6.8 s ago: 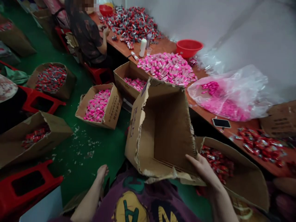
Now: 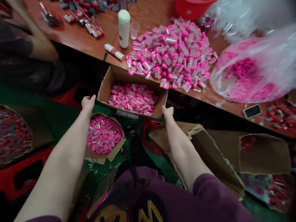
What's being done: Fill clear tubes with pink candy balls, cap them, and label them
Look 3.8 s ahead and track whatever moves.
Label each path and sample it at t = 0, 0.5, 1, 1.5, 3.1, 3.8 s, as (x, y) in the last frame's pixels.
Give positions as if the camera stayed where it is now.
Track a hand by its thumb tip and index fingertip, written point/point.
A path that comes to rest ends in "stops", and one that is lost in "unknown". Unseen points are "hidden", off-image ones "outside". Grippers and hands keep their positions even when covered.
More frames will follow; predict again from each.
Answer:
cardboard box partly filled with pink tubes: (133, 96) (132, 95) (131, 103) (129, 109) (81, 188) (65, 210)
right hand: (162, 105)/(169, 106) (161, 109)/(162, 111) (161, 115)/(162, 118) (164, 123)/(168, 128) (91, 134)/(96, 131) (96, 144)/(96, 139)

